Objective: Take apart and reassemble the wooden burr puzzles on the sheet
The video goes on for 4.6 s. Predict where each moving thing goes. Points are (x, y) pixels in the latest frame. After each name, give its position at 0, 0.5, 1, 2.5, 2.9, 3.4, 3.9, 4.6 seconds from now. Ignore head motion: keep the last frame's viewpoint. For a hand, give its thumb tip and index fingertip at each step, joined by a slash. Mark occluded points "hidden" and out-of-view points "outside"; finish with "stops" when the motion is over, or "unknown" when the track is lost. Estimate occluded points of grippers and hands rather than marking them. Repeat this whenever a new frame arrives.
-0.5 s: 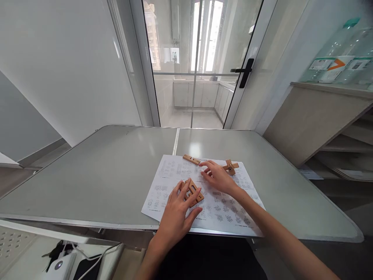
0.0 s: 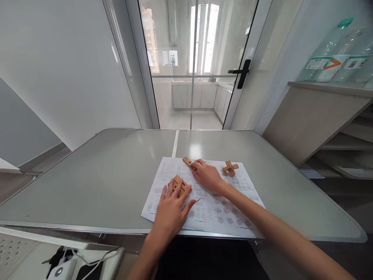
dark wooden notched puzzle piece: (178, 189) (162, 171) (164, 174) (169, 170) stops
dark wooden slotted puzzle piece: (182, 184) (166, 168) (168, 169) (171, 167) stops
dark wooden notched puzzle piece: (191, 164) (181, 167) (178, 167) stops
light wooden burr puzzle piece: (230, 168) (230, 168) (230, 168) (230, 168) (230, 168) (230, 168) (212, 167) (213, 163)
left hand: (193, 201)/(192, 187) (176, 182)/(174, 169) (173, 181)/(166, 164) (175, 181)/(173, 165) (175, 177)/(174, 163) (175, 176)/(175, 163) (177, 177)/(180, 168) (198, 166)/(197, 157)
right hand: (194, 169)/(191, 167) (188, 175)/(180, 170) (187, 173)/(181, 169) (193, 171)/(189, 172) (216, 169)/(212, 170) (230, 169)/(224, 168) (215, 164)/(213, 161) (219, 161)/(217, 158)

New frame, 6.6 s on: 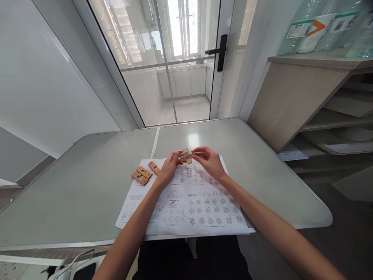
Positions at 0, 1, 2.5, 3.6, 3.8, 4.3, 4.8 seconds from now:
left hand: (178, 152)/(184, 153) (186, 156)/(188, 155) (189, 162)/(184, 152) (194, 168)/(188, 154) (194, 167)/(188, 153) (191, 165)/(186, 151) (189, 167)/(187, 155)
right hand: (192, 156)/(194, 153) (192, 158)/(194, 155) (191, 160)/(189, 157) (195, 165)/(196, 167) (194, 164)/(194, 165) (193, 162)/(192, 159) (194, 164)/(192, 161)

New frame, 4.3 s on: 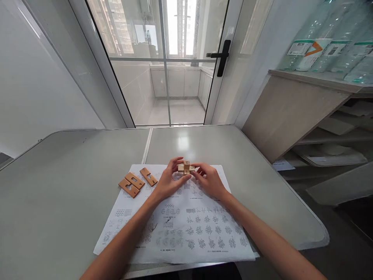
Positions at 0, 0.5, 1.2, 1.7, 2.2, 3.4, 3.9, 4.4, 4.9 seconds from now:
left hand: (190, 176)/(184, 158) (188, 178)/(185, 163) (187, 176)/(186, 165) (186, 172)/(188, 165) (185, 170)/(189, 165) (183, 165)/(187, 163) (180, 162)/(185, 172) (180, 163)/(185, 169) (184, 167)/(188, 167)
right hand: (192, 171)/(190, 168) (193, 174)/(190, 170) (192, 175)/(188, 170) (193, 174)/(191, 170) (194, 173)/(190, 170) (194, 171)/(191, 170) (190, 175)/(188, 173) (185, 182)/(188, 165) (185, 183)/(185, 166)

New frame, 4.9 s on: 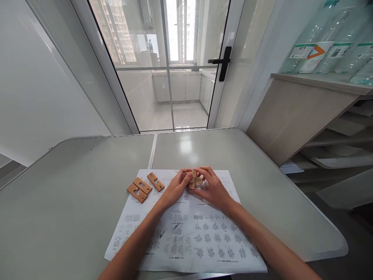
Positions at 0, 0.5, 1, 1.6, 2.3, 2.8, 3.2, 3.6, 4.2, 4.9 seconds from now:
light wooden burr puzzle piece: (194, 179) (187, 172) (185, 168) (189, 172) (191, 175) (183, 178) hidden hidden hidden (169, 175)
light wooden notched puzzle piece: (193, 180) (200, 175) (191, 187) (191, 190) (191, 190) (191, 190) (191, 190) (192, 187) (177, 186) (164, 186)
light wooden notched puzzle piece: hidden hidden (188, 167) (192, 173) (194, 176) (198, 181) (197, 192) (198, 190) (186, 183) (168, 182)
left hand: (191, 172)/(195, 172) (180, 165)/(184, 166) (187, 172)/(181, 161) (193, 181)/(187, 164) (198, 186)/(191, 168) (186, 180)/(187, 169) (191, 178)/(191, 179) (203, 198)/(201, 178) (189, 183)/(189, 172) (195, 198)/(197, 205)
right hand: (192, 188)/(192, 171) (197, 183)/(201, 169) (191, 198)/(190, 181) (199, 175)/(196, 173) (202, 172)/(201, 178) (204, 171)/(205, 179) (198, 178)/(202, 187) (197, 177)/(196, 182) (198, 178)/(194, 173) (200, 180)/(197, 182)

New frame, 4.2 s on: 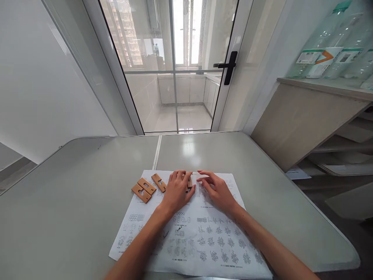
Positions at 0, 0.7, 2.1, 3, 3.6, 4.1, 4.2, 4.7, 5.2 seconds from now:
light wooden notched puzzle piece: (183, 188) (167, 187) stops
light wooden notched puzzle piece: (189, 184) (172, 184) stops
left hand: (193, 185)/(193, 174) (199, 200)/(200, 207) stops
right hand: (203, 180)/(198, 175) (204, 182)/(201, 184) (203, 185)/(199, 187) stops

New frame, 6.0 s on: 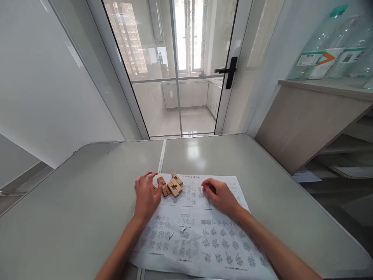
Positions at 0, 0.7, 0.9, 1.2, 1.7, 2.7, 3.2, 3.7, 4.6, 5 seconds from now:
dark wooden notched puzzle piece: hidden hidden hidden hidden hidden (190, 205) (191, 206) (190, 203) (187, 199) (186, 199)
dark wooden slotted puzzle piece: (153, 188) (153, 188) (153, 188) (153, 188) (153, 188) (153, 188) (201, 204) (198, 199) (196, 193) (195, 193)
dark wooden notched puzzle piece: (164, 187) (158, 197) (160, 211) (177, 232) (206, 214) (209, 208) (208, 199) (208, 196) (204, 187) (204, 187)
left hand: (160, 182)/(159, 175) (156, 194)/(152, 182) (156, 207)/(153, 192) (172, 227)/(171, 206) (204, 209)/(204, 191) (195, 228)/(195, 189) (203, 221)/(203, 191) (202, 214)/(199, 187) (200, 206)/(194, 184) (200, 205)/(193, 183)
right hand: (206, 187)/(203, 190) (207, 188)/(203, 190) (207, 188)/(202, 190) (206, 188)/(202, 189) (206, 185)/(202, 187) (209, 203)/(205, 193) (207, 196)/(203, 187) (208, 188)/(204, 183) (213, 193)/(205, 186) (210, 191)/(204, 185)

